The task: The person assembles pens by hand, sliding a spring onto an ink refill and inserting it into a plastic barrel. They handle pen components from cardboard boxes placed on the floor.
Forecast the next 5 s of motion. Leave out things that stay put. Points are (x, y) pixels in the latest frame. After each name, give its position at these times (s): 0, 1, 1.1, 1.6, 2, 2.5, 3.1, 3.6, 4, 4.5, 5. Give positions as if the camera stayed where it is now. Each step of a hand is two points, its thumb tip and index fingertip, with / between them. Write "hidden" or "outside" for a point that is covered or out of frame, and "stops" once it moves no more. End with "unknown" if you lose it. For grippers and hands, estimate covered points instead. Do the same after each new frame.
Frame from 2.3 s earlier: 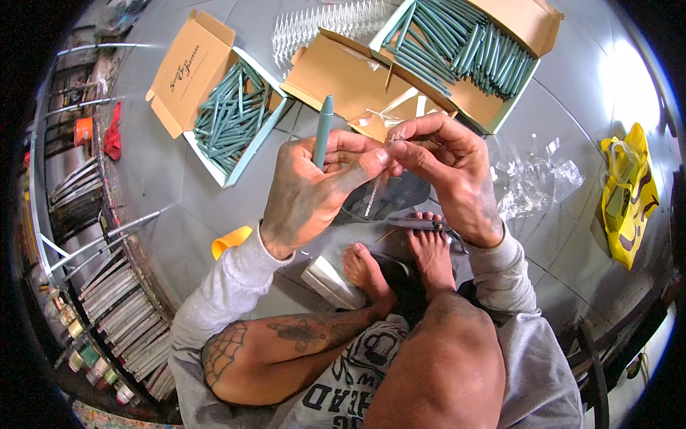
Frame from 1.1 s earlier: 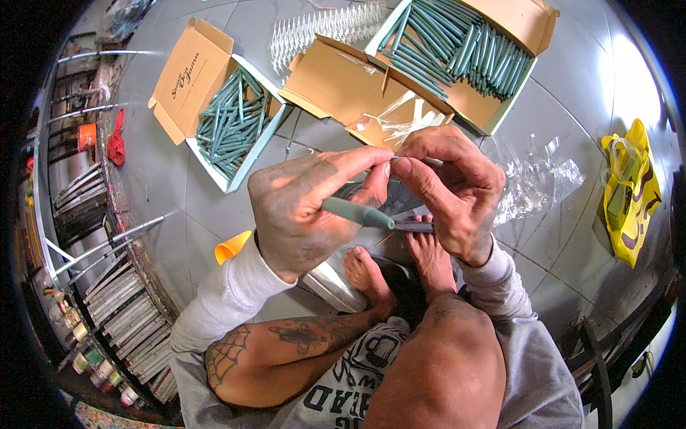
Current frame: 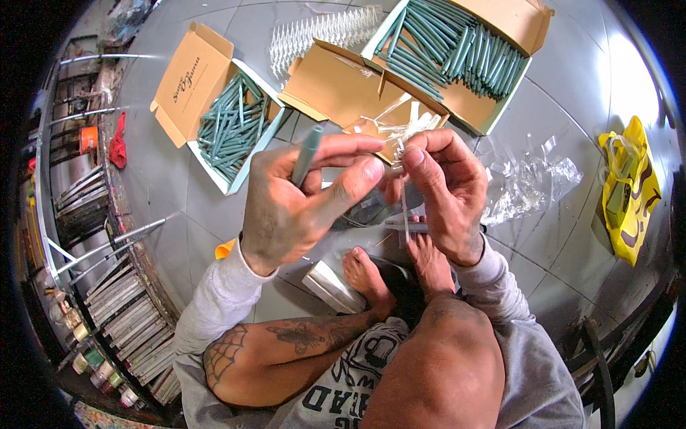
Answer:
teal pen barrel: (305, 158) (356, 202) (358, 198) (359, 196) (336, 195) (331, 229) (286, 199) (313, 187) (329, 191) (353, 214) (359, 224)
clear plastic strip with white print: (405, 206) (400, 250) (393, 250) (388, 221) (393, 196) (421, 183) (363, 250) (338, 257) (350, 252) hidden hidden
left hand: (362, 175)/(362, 151) (377, 192)/(374, 184) (377, 192)/(375, 184) (386, 206)/(384, 201) (390, 194)/(400, 210) (394, 204)/(404, 221) (369, 209)/(362, 194) (368, 220)/(369, 206) (374, 224)/(372, 211) (373, 229)/(375, 213) (370, 231)/(371, 217)
right hand: (411, 155)/(405, 154) (408, 186)/(403, 186) (409, 182)/(406, 180) (400, 174)/(403, 172) (412, 136)/(417, 161) (497, 99)/(487, 119) (396, 187)/(386, 203) (396, 211)/(385, 203) (398, 212)/(389, 209) (404, 220)/(399, 217) (408, 222)/(400, 221)

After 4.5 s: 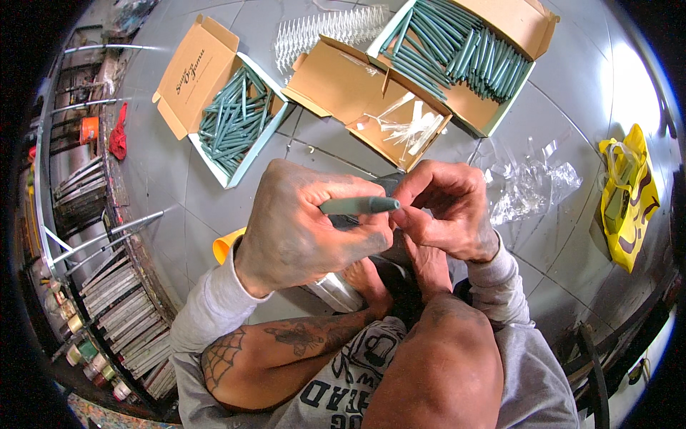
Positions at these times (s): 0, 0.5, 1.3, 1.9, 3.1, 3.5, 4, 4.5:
teal pen barrel: (356, 206) (362, 217) (357, 214) (354, 219) (349, 212) (349, 212) (348, 210) (348, 226)
clear plastic strip with white print: hidden hidden (399, 220) (395, 194) (390, 187) stops
left hand: (376, 222)/(378, 206) (373, 224)/(374, 210) (381, 226)/(378, 208) (377, 205)/(378, 190) (377, 205)/(374, 184) (379, 204)/(375, 185) (379, 206)/(375, 187) (381, 199)/(379, 189)
right hand: (407, 214)/(402, 211) (411, 217)/(402, 216) (409, 230)/(415, 190) (399, 209)/(414, 184) (400, 197)/(411, 167) (400, 200)/(413, 169) (413, 221)/(416, 175) (401, 198)/(404, 169)

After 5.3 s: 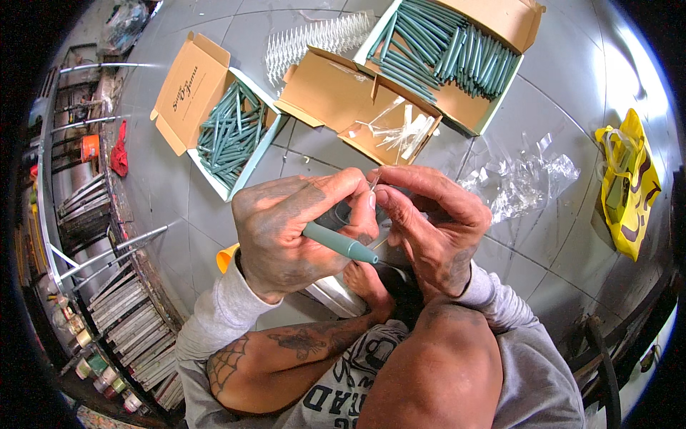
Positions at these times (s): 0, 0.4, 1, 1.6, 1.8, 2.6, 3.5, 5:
teal pen barrel: (338, 243) (340, 241) (340, 241) (290, 174) (302, 182) (325, 196) (335, 210) (343, 219)
clear plastic strip with white print: (375, 188) (375, 187) (375, 186) (330, 244) (331, 249) (338, 261) (335, 281) (359, 263)
left hand: (366, 201)/(364, 191) (365, 198)/(366, 186) (368, 198)/(368, 186) (348, 203)/(358, 198) (353, 210)/(359, 209) (364, 221)/(366, 211) (360, 227)/(343, 231) (366, 207)/(356, 208)
right hand: (388, 200)/(388, 175) (391, 201)/(389, 176) (391, 200)/(388, 174) (399, 183)/(375, 184) (393, 185)/(373, 194) (385, 200)/(379, 205) (386, 216)/(377, 220) (384, 210)/(393, 185)

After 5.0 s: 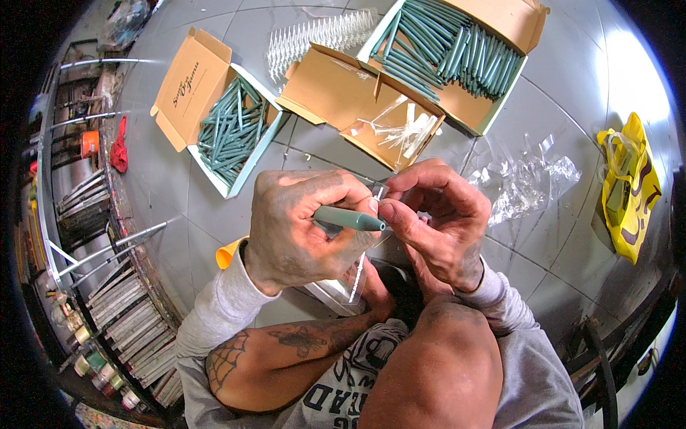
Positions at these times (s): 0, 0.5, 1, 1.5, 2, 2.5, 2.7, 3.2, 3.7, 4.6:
teal pen barrel: (346, 219) (349, 219) (337, 225) (346, 269) (335, 285) (336, 288) (338, 284) (340, 283) (318, 283) (288, 274)
clear plastic strip with white print: (361, 264) (363, 263) (370, 257) (377, 217) (373, 231) (372, 229) (374, 228) (373, 230) (382, 237) (385, 214)
left hand: (370, 207)/(359, 208) (374, 208)/(360, 208) (368, 211)/(358, 208) (366, 223)/(365, 215) (361, 227)/(359, 213) (359, 224)/(358, 211) (361, 231)/(357, 209) (354, 228)/(354, 209) (373, 255)/(384, 194) (366, 233)/(365, 208)
right hand: (387, 211)/(396, 185) (388, 204)/(396, 187) (386, 209)/(395, 195) (391, 213)/(400, 202) (386, 225)/(403, 202) (385, 222)/(389, 199) (387, 220)/(390, 201) (381, 224)/(389, 204) (396, 221)/(399, 208) (393, 215)/(395, 204)

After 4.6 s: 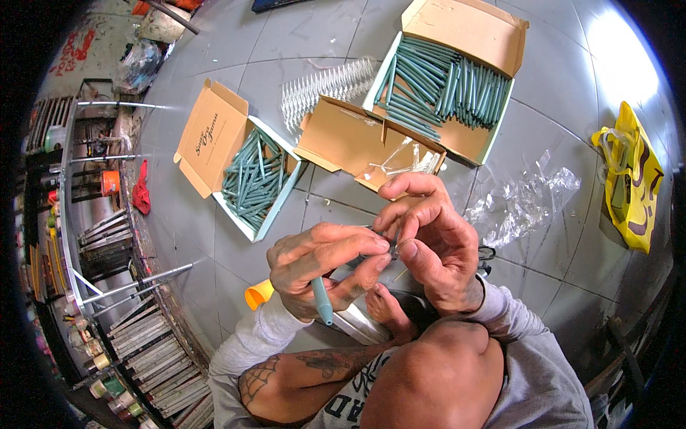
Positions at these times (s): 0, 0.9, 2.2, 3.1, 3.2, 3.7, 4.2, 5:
teal pen barrel: (320, 299) (303, 266) (320, 231) (190, 325) (229, 320) (253, 315) (253, 306) (265, 312)
clear plastic strip with white print: (394, 247) (390, 228) (384, 239) hidden outside (143, 337) (270, 317) (265, 346)
left hand: (381, 263)/(379, 243) (365, 243)/(360, 228) (340, 231)/(364, 218) (152, 339)/(205, 265) (208, 356)/(246, 265) (253, 324)/(248, 281) (263, 316)/(258, 289) (244, 307)/(244, 283)
right hand: (401, 247)/(402, 238) (402, 257)/(409, 211) (405, 230)/(431, 180) unknown

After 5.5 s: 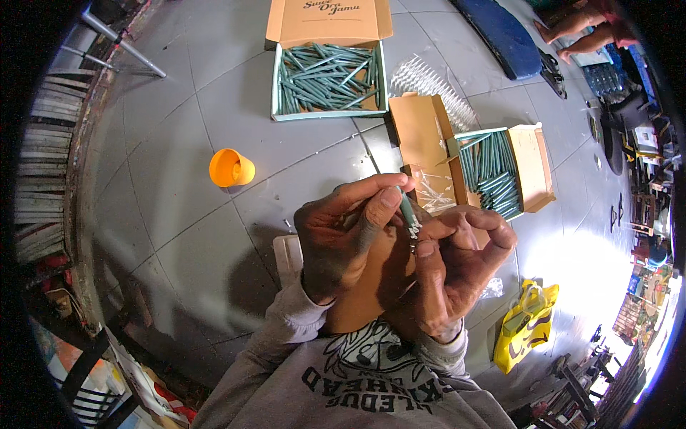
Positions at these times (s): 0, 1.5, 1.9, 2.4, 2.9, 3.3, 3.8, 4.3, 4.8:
teal pen barrel: (407, 211) (411, 222) (408, 213) (407, 211) (405, 213) (405, 215) (403, 216) (402, 220) (406, 226)
left hand: (391, 194)/(398, 177) (386, 214)/(402, 191) (380, 214)/(395, 182) (388, 205)/(402, 180) (392, 217)/(401, 185) (396, 218)/(402, 186) (390, 213)/(396, 186) (389, 216)/(395, 189) (388, 219)/(392, 189)
right hand: (425, 244)/(474, 213) (424, 257)/(490, 230) (428, 246)/(482, 211) (425, 241)/(477, 200) (423, 238)/(472, 199) (423, 242)/(465, 203) (418, 239)/(460, 205) (423, 241)/(462, 205) (427, 251)/(461, 215)

